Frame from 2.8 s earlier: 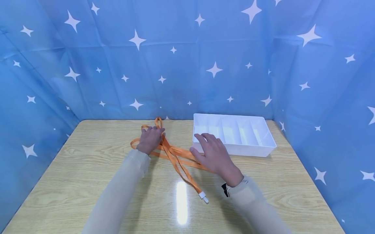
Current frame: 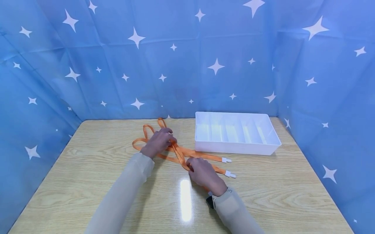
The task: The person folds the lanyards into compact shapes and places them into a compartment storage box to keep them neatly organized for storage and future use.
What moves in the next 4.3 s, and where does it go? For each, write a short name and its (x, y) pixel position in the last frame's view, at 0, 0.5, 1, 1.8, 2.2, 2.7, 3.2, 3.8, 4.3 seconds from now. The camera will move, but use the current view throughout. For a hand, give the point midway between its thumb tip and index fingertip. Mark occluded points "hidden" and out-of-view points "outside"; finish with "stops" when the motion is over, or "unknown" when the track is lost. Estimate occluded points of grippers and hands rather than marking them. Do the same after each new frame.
orange lanyard with white clip: (180, 156) (182, 154) (183, 154) (184, 148) (185, 147) (183, 144) (182, 141) (186, 132) (188, 132)
left hand: (179, 144) (179, 140) (183, 134) (185, 132) (186, 130) (187, 128) (186, 125) (187, 124) (189, 121)
right hand: (192, 171) (192, 166) (189, 162) (184, 156) (183, 151) (182, 143) (185, 144) (191, 136) (191, 133)

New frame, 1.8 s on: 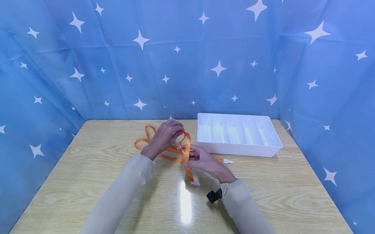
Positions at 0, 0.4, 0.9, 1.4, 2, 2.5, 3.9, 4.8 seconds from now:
orange lanyard with white clip: (187, 148) (188, 147) (187, 144) (186, 140) (190, 132) (192, 132) (193, 130) (194, 133)
left hand: (188, 133) (188, 130) (190, 129) (188, 126) (190, 125) (191, 122) (197, 125) (199, 129)
right hand: (186, 156) (186, 151) (184, 144) (188, 145) (194, 136) (194, 134) (196, 121) (199, 118)

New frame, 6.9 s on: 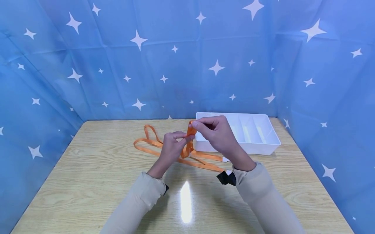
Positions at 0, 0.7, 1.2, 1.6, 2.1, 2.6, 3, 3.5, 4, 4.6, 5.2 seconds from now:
orange lanyard with white clip: (190, 136) (186, 133) (186, 131) (185, 130) (183, 128) (184, 125) (185, 125) (186, 125) (187, 124) (187, 125) (186, 128)
left hand: (199, 136) (193, 126) (191, 124) (184, 118) (184, 113) (185, 111) (188, 112) (189, 113) stops
right hand: (196, 125) (198, 137) (199, 143) (197, 148) (193, 150) (195, 148) (193, 146) (190, 144) (191, 141) (194, 130) (187, 141)

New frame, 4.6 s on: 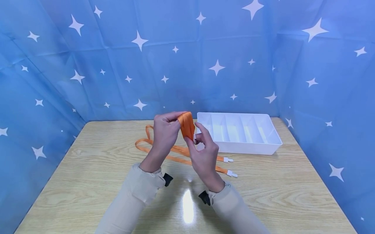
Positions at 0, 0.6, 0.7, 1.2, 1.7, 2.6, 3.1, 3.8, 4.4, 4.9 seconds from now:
orange lanyard with white clip: (187, 125) (186, 128) (186, 128) (186, 132) (187, 142) (195, 143) (199, 145) (201, 144) (200, 145) (201, 141)
left hand: (189, 114) (189, 116) (190, 117) (193, 119) (193, 133) (198, 135) (202, 138) stops
right hand: (194, 130) (188, 141) (187, 142) (186, 146) (187, 156) (195, 158) (199, 159) (201, 151) (200, 154) (200, 149)

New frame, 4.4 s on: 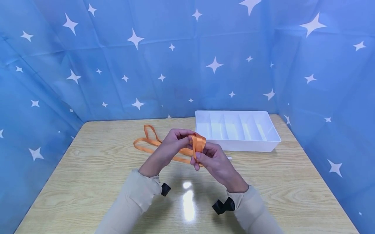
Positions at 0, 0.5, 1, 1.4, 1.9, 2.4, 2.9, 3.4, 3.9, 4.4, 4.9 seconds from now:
orange lanyard with white clip: (198, 144) (199, 140) (200, 139) (198, 140) (199, 142) (200, 139) (199, 140) (196, 141) (196, 144) (196, 140) (192, 133)
left hand: (202, 138) (200, 138) (201, 136) (200, 138) (202, 140) (202, 141) (200, 146) (201, 148) (202, 150) (202, 145) (198, 136)
right hand: (198, 153) (198, 148) (199, 148) (198, 151) (198, 149) (200, 145) (199, 145) (196, 153) (200, 152) (201, 147) (213, 136)

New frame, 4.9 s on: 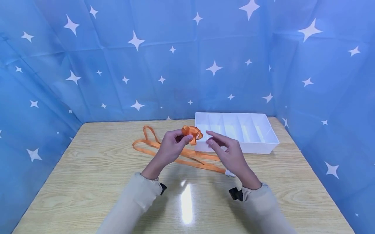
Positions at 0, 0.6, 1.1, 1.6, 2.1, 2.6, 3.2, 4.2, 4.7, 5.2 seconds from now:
orange lanyard with white clip: (192, 134) (200, 129) (201, 129) (203, 131) (205, 133) (206, 132) (206, 133) stops
left hand: (198, 137) (205, 133) (207, 132) (209, 134) (210, 137) (209, 137) (211, 132) (195, 132) (189, 137) (181, 139)
right hand: (213, 137) (239, 126) (244, 132) (242, 134) (243, 135) (243, 135) (243, 135) (241, 133) (227, 141) (215, 152)

